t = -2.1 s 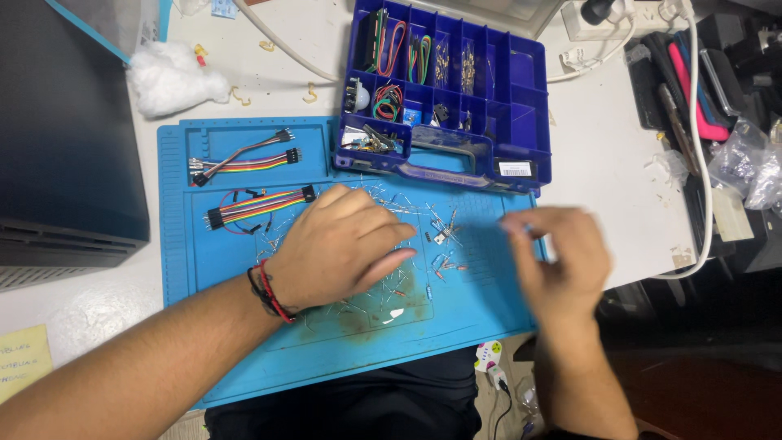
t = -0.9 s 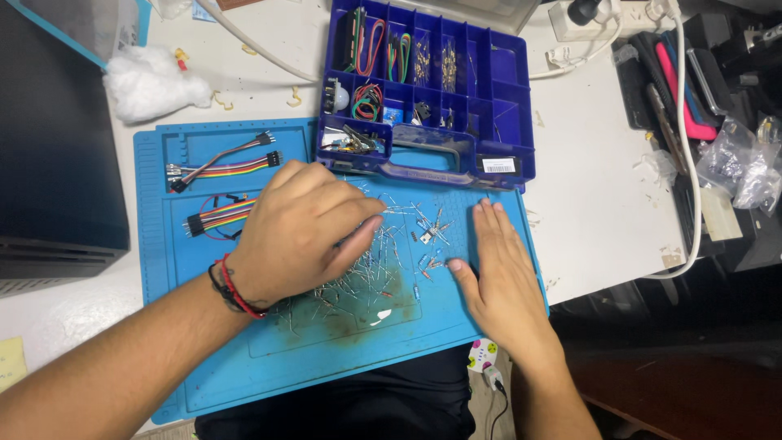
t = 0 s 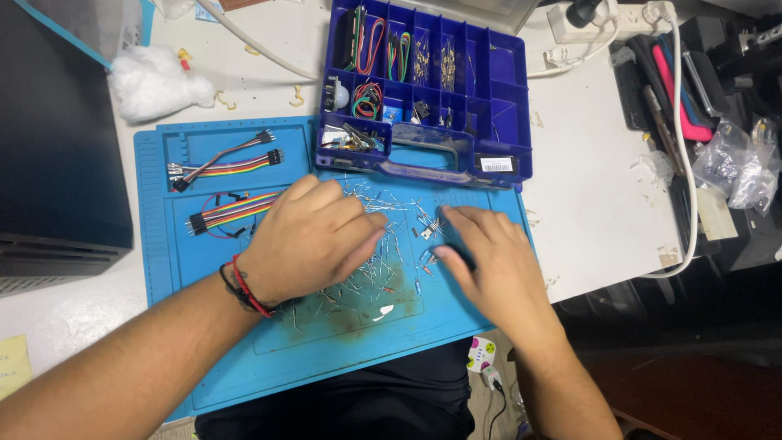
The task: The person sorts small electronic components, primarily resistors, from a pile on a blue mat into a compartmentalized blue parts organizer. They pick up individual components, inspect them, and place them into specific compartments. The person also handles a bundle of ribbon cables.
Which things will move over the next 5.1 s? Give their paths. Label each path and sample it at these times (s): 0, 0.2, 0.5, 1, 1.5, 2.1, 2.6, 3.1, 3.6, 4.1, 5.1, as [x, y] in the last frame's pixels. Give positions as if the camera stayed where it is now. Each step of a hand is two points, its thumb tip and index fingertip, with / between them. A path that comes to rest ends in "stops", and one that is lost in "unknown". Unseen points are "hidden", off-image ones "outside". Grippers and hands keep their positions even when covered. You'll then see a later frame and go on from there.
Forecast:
small silver and black component: [428, 231] [419, 238] [428, 231] [461, 114] [442, 122] stops
small resistor with wire leads: hidden hidden hidden hidden hidden [333, 227] [371, 207] [374, 201] [384, 201] [373, 206] [375, 207]
left hand: [383, 234]/[378, 223] [382, 235]/[380, 223] [375, 227]/[381, 212] [362, 207]/[367, 185] [305, 181]/[327, 154] [308, 175]/[325, 159] [365, 214]/[365, 194] [365, 206]/[367, 199] [372, 219]/[369, 190] [364, 208]/[369, 203] [366, 211]/[371, 203]
right hand: [437, 250]/[444, 209] [422, 245]/[422, 227] [430, 236]/[437, 228] [469, 108]/[474, 95] [415, 180]/[411, 165] [352, 233]/[338, 226] [377, 209]/[381, 193] [383, 202]/[392, 188] [390, 200]/[401, 185] [374, 209]/[383, 190] [384, 200]/[380, 203]

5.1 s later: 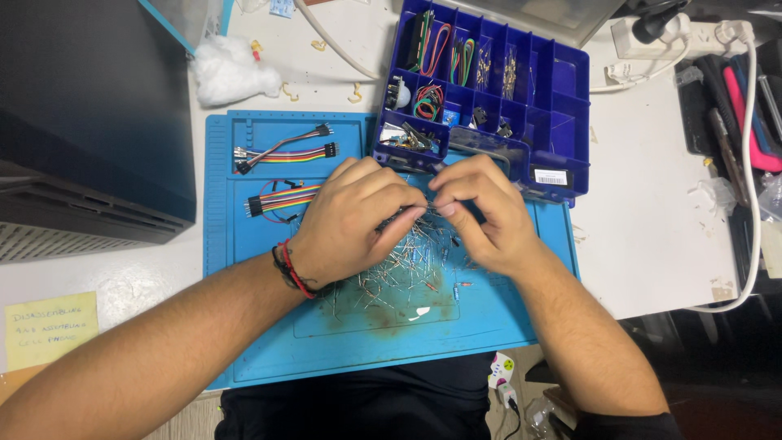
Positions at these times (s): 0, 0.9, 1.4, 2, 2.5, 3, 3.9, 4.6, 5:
small resistor with wire leads: [430, 207] [430, 202] [415, 185] [523, 112] [496, 68] hidden hidden hidden hidden
thin resistor with wire leads: hidden hidden hidden hidden hidden [374, 207] [411, 190] [420, 191] [421, 190]
left hand: [421, 210]/[427, 202] [419, 208]/[430, 201] [409, 195]/[414, 193] [403, 184]/[407, 173] [389, 177]/[394, 181] [362, 154]/[372, 150] [413, 195]/[416, 179] [413, 196]/[414, 195] [424, 209]/[416, 175]
right hand: [440, 201]/[435, 203] [439, 193]/[433, 192] [408, 220]/[418, 178] [526, 110]/[537, 128] [493, 71]/[526, 78] [384, 243]/[384, 211] [417, 188]/[411, 185] [430, 176]/[428, 175] [431, 179]/[432, 185]

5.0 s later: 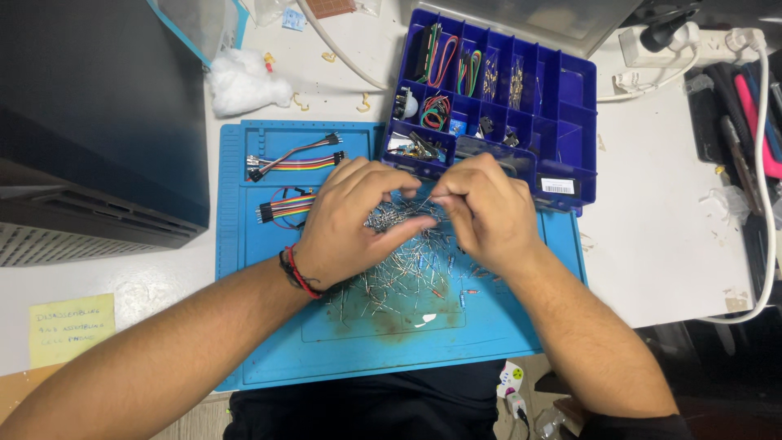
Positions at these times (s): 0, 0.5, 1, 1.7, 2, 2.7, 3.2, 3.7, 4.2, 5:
left hand: [430, 217]/[422, 184] [412, 197]/[422, 195] [417, 199]/[428, 198] [419, 199]/[425, 187] [417, 201]/[427, 197] [422, 207]/[427, 193] [422, 206]/[423, 201] [421, 210]/[420, 209] [422, 209]/[429, 205] [421, 205]/[430, 202]
right hand: [437, 187]/[438, 193] [435, 190]/[435, 191] [434, 194]/[435, 193] [434, 198]/[433, 193] [427, 206]/[430, 198] [431, 201]/[435, 198] stops

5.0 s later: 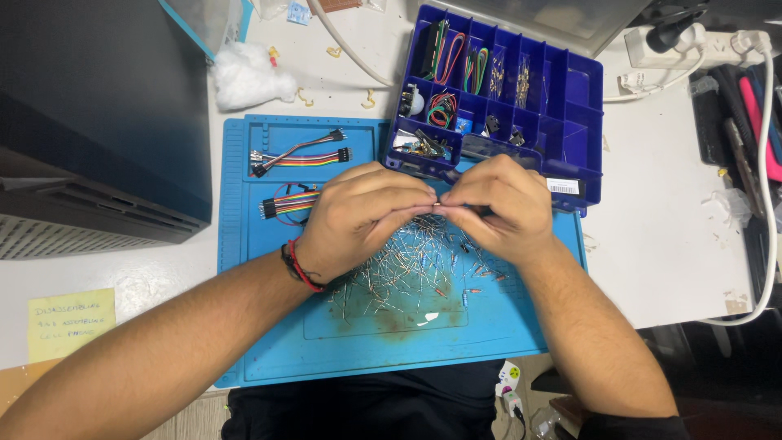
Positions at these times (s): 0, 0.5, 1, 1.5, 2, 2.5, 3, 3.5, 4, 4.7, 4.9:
thin resistor with wire leads: [437, 203] [437, 198] [439, 206] [435, 209] [435, 213] [435, 211] [433, 209] [431, 215] [433, 201] [495, 136] [565, 82]
left hand: [427, 203]/[437, 201] [427, 199]/[431, 197] [430, 212]/[439, 212] [428, 204]/[436, 202] [428, 209]/[438, 209] [433, 213]/[439, 204] [431, 209]/[439, 205] [422, 209]/[434, 207] [417, 200]/[426, 196] [418, 188]/[417, 161] [420, 195]/[419, 178]
right hand: [435, 197]/[441, 199] [436, 191]/[442, 191] [436, 201]/[443, 202] [431, 207]/[438, 207] [430, 210]/[435, 213] [436, 201]/[437, 203] [440, 205]/[441, 201] [433, 214]/[439, 209] [439, 197]/[442, 193] [499, 132]/[498, 139] [576, 83]/[575, 83]

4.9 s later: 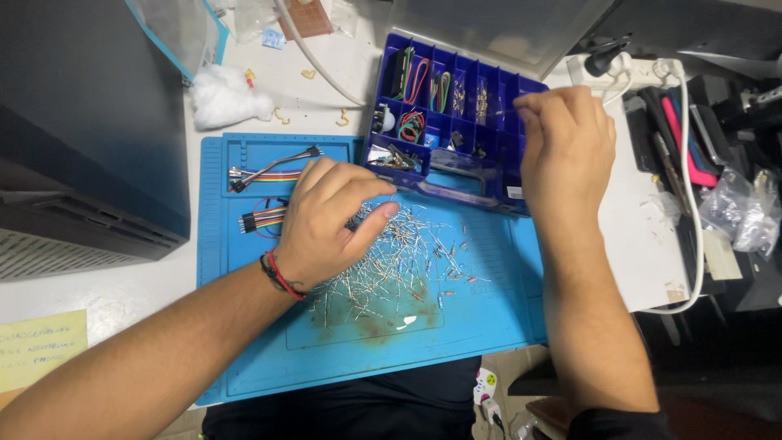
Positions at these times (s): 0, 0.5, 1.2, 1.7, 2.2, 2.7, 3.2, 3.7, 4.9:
thin resistor with wire leads: hidden hidden hidden [373, 208] [399, 197] [400, 201] [401, 205] stops
left hand: [395, 205]/[393, 189] [382, 200]/[386, 194] [359, 186]/[383, 176] [347, 175]/[366, 162] [391, 199]/[395, 191] [394, 204]/[395, 188] [392, 205]/[397, 191] [392, 206]/[401, 203] [393, 205]/[402, 200]
right hand: [525, 105]/[524, 105] [511, 78]/[498, 32] [403, 276]/[398, 237] [385, 212]/[383, 210] [411, 196]/[416, 183] [407, 198]/[411, 197] [408, 201]/[409, 201] [403, 208]/[410, 207] [403, 205]/[406, 204]

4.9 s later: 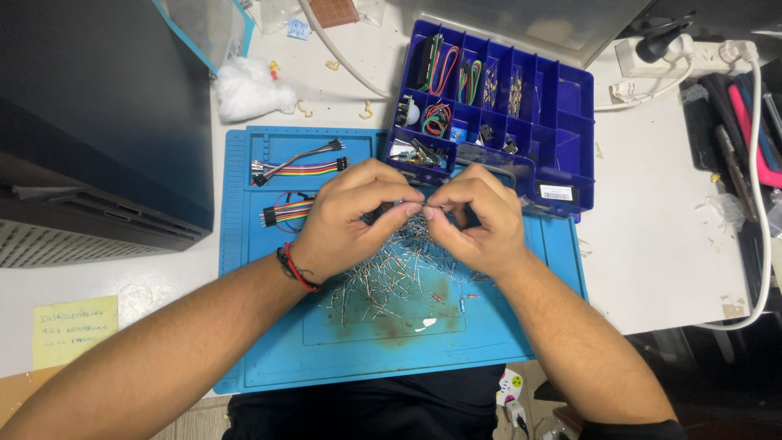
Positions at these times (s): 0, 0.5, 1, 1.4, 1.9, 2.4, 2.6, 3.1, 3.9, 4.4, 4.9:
thin resistor with wire leads: [424, 204] [425, 208] [419, 203] [422, 204] [425, 200] [423, 195] [424, 194] [424, 199] [423, 192] [426, 200] [549, 92]
right hand: [426, 201]/[429, 201] [428, 202]/[431, 203] [426, 203]/[430, 201] [430, 201]/[428, 198] [433, 193]/[431, 194] [433, 187]/[433, 186] [432, 189]/[430, 187] [433, 194]/[429, 192] [438, 190]/[429, 187] [437, 191]/[430, 196] [567, 90]/[550, 91]

